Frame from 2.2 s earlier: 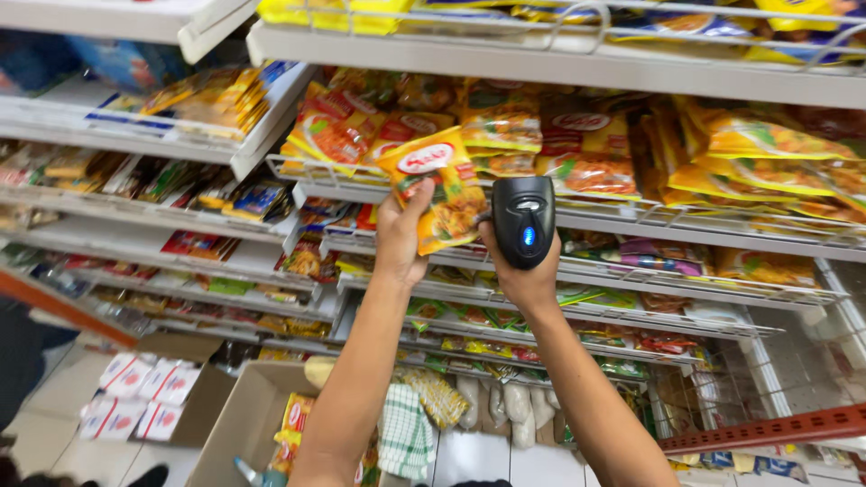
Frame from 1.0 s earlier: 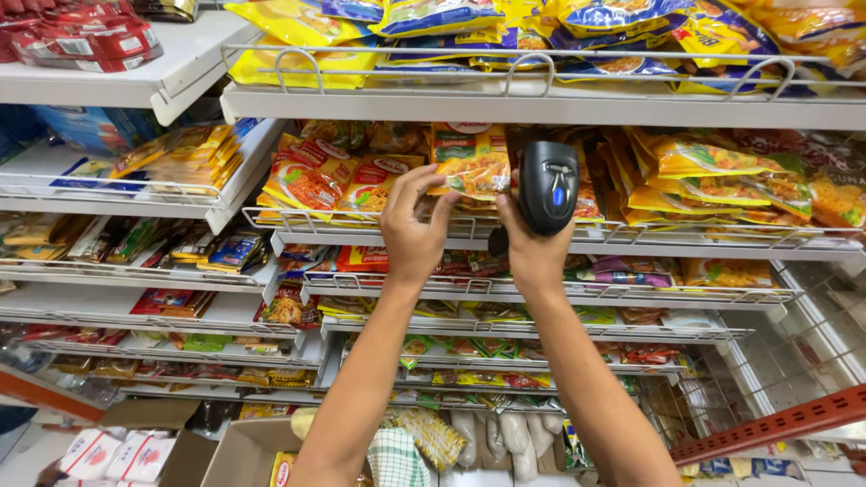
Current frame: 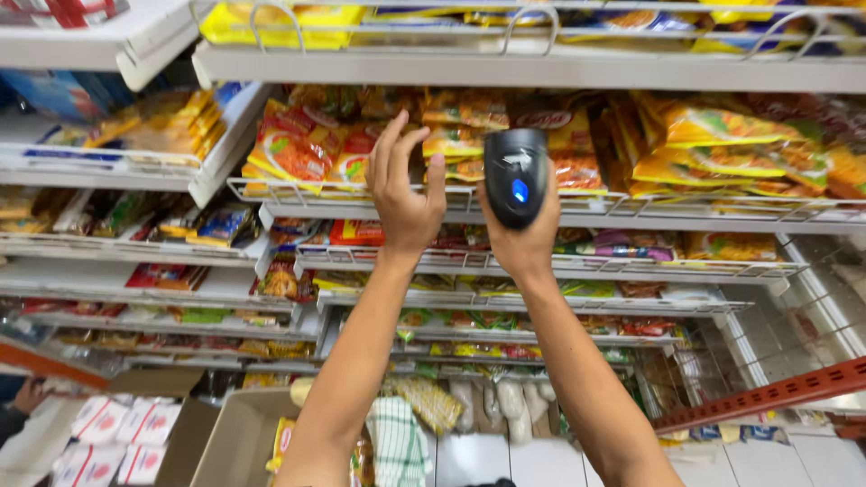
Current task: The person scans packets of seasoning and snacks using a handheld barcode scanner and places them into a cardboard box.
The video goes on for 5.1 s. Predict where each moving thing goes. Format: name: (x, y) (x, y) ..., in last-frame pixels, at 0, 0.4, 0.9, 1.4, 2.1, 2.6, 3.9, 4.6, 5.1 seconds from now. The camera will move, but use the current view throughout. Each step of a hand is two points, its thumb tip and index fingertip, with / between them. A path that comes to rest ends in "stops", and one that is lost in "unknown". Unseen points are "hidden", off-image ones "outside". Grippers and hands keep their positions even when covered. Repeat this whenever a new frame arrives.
black handheld barcode scanner: (516, 176) (449, 311) (366, 416) (343, 467) (341, 455) (346, 438) (423, 410) (378, 417) (382, 422)
yellow and green Sasa packet: hidden hidden hidden outside outside outside (403, 440) (364, 445) (363, 447)
left hand: (437, 154)/(424, 136) (379, 318)/(384, 314) (314, 451)/(321, 450) outside outside outside outside outside outside
right hand: (479, 187)/(516, 155) (415, 320)/(413, 306) (344, 434)/(342, 421) (324, 486)/(322, 470) (319, 475)/(323, 460) (326, 451)/(325, 449) (404, 432)/(405, 422) (369, 444)/(373, 436) (370, 441)/(375, 441)

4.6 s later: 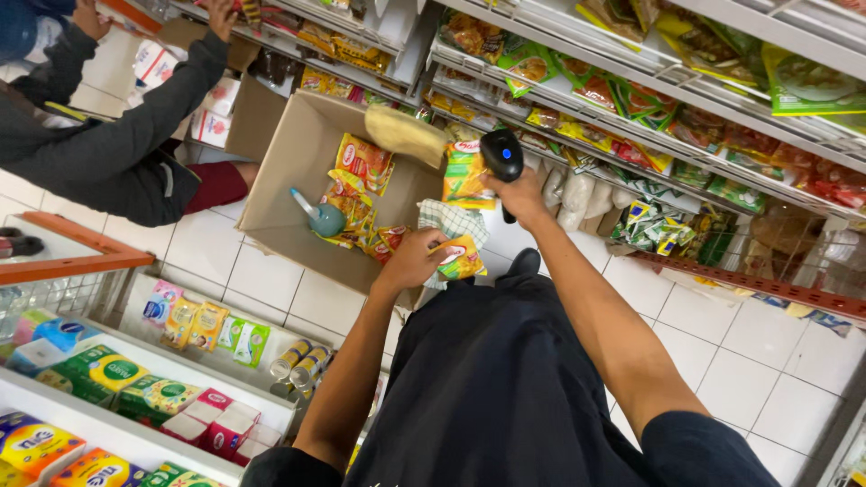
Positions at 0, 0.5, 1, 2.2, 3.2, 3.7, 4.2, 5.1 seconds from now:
black handheld barcode scanner: (502, 156) (508, 164) (551, 209) (752, 268) (753, 247) (732, 224) (722, 232) (662, 256)
yellow and green Sasa packet: (459, 258) (461, 257) (479, 239) (658, 247) (676, 222) (660, 214) (651, 186) (636, 180)
left hand: (457, 252)/(447, 249) (456, 254)/(451, 249) (457, 227)/(458, 224) (618, 232)/(623, 234) (654, 229)/(664, 221) (660, 243)/(670, 208) (645, 241)/(658, 180) (633, 230)/(644, 183)
right hand: (482, 180)/(488, 172) (488, 180)/(490, 181) (527, 220)/(524, 205) (695, 284)/(710, 261) (698, 263)/(707, 251) (674, 241)/(695, 223) (676, 244)/(682, 237) (633, 280)/(635, 277)

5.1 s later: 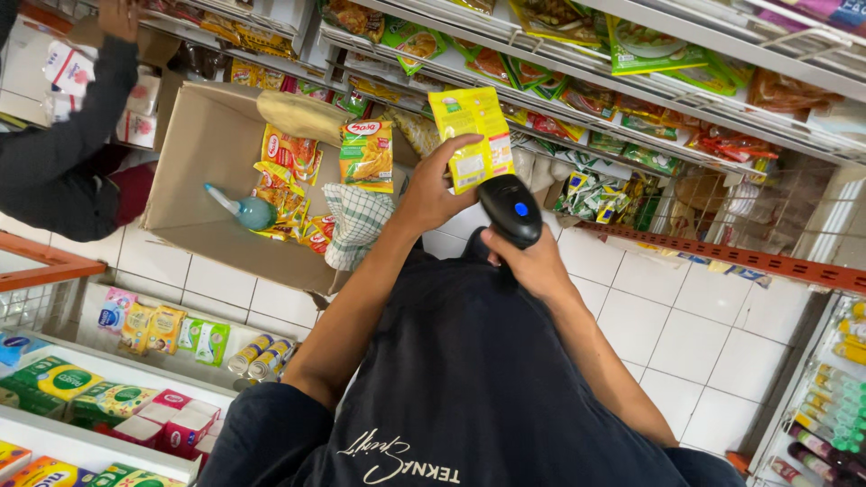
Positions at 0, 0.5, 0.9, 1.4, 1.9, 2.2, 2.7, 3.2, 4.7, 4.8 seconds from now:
black handheld barcode scanner: (510, 210) (553, 167) (576, 135) (632, 141) (806, 94) outside outside hidden outside (493, 71)
yellow and green Sasa packet: (472, 138) (496, 157) (491, 154) (525, 132) outside outside hidden hidden hidden hidden
left hand: (481, 187)/(478, 140) (506, 253)/(490, 179) (465, 167)/(464, 163) (486, 114)/(486, 126) (573, 69)/outside (606, 5)/outside unknown
right hand: (485, 235)/(491, 232) (498, 190)/(518, 150) (522, 168)/(539, 123) (556, 157)/(587, 125) (664, 83)/(711, 55) (741, 34)/outside outside unknown

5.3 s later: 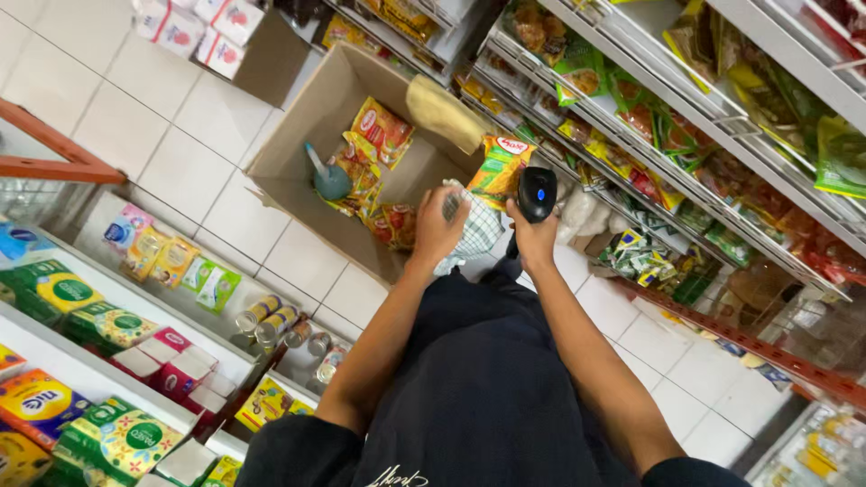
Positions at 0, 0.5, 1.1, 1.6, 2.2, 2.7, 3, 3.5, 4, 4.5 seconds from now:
black handheld barcode scanner: (536, 193) (550, 181) (494, 197) (515, 203) (583, 204) (631, 241) (613, 258) (624, 248) (549, 248) (493, 179)
yellow and green Sasa packet: (501, 169) (495, 165) (424, 204) (399, 199) (517, 206) (521, 221) (534, 247) (541, 282) (442, 297) (393, 263)
green and white checked cloth: (474, 227) (474, 227) (451, 240) (461, 218) (513, 246) (562, 252) (577, 274) (582, 296) (497, 287) (463, 225)
left hand: (467, 205)/(456, 190) (486, 184)/(475, 174) (410, 197)/(416, 188) (371, 191)/(393, 181) (507, 231)/(510, 231) (499, 192)/(518, 190) (576, 218)/(594, 224) (566, 247)/(580, 251) (428, 255)/(442, 251) (365, 234)/(379, 229)
right hand: (508, 204)/(515, 202) (519, 198)/(527, 180) (471, 222)/(485, 206) (481, 226)/(495, 216) (532, 211)/(555, 194) (585, 257)/(602, 232) (577, 284)/(589, 255) (583, 274)/(590, 256) (523, 275)/(531, 263) (477, 203)/(485, 196)

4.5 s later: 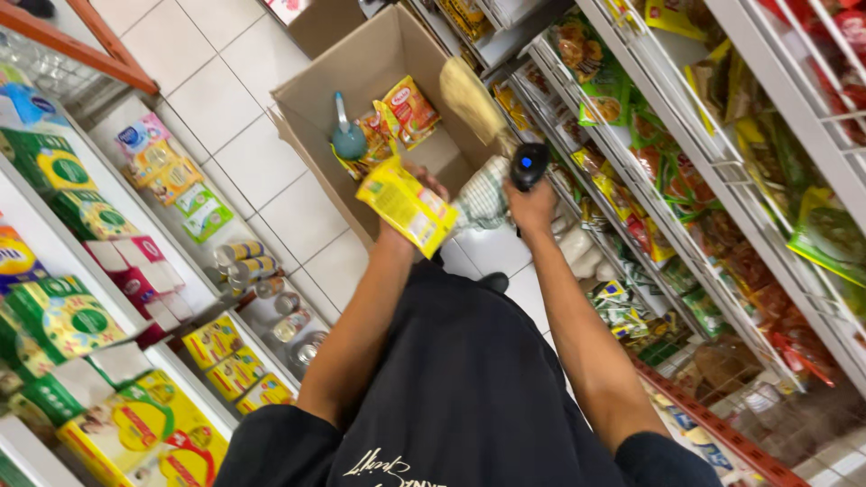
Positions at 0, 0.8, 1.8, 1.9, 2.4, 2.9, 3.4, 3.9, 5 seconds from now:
black handheld barcode scanner: (528, 165) (541, 199) (577, 259) (577, 262) (617, 263) (729, 246) (835, 264) outside hidden
yellow and green Sasa packet: (407, 206) (466, 166) (599, 145) (604, 144) (607, 157) (656, 222) (690, 238) (812, 236) hidden
green and white checked cloth: (484, 196) hidden hidden hidden outside stops
left hand: (392, 169)/(407, 169) (462, 131)/(489, 140) (566, 210)/(607, 160) (570, 210)/(613, 159) (570, 218)/(613, 174) (609, 260)/(626, 218) (718, 197)/(709, 190) outside unknown
right hand: (504, 182)/(514, 179) (495, 199)/(516, 190) (539, 277)/(546, 279) (541, 281)/(547, 282) (572, 270)/(585, 258) (643, 245)/(680, 205) (729, 250)/(783, 221) (774, 274)/(850, 258) unknown

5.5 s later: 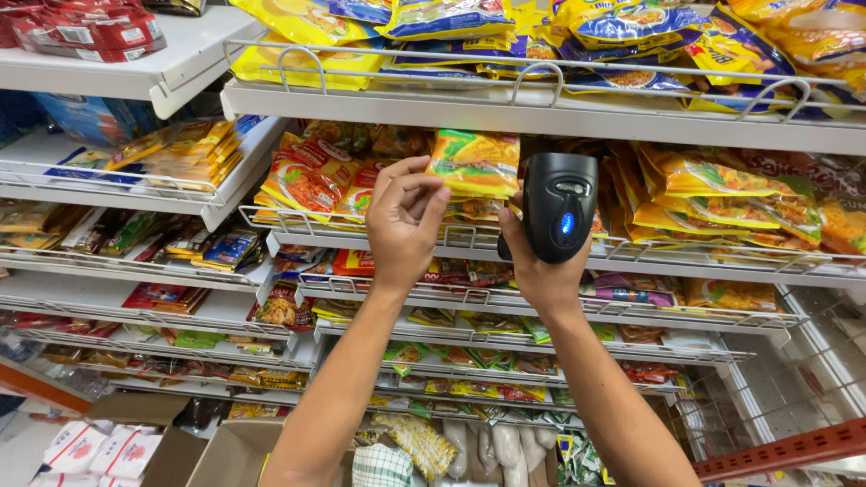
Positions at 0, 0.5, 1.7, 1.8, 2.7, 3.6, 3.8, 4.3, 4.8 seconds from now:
black handheld barcode scanner: (559, 206) (527, 197) (352, 419) (330, 459) outside outside stops
left hand: (447, 191)/(439, 181) (449, 157)/(441, 151) (306, 467)/(305, 462) outside outside outside outside outside outside
right hand: (505, 215)/(526, 194) (490, 208)/(510, 198) (326, 444)/(323, 420) (309, 486)/(309, 463) outside outside stops

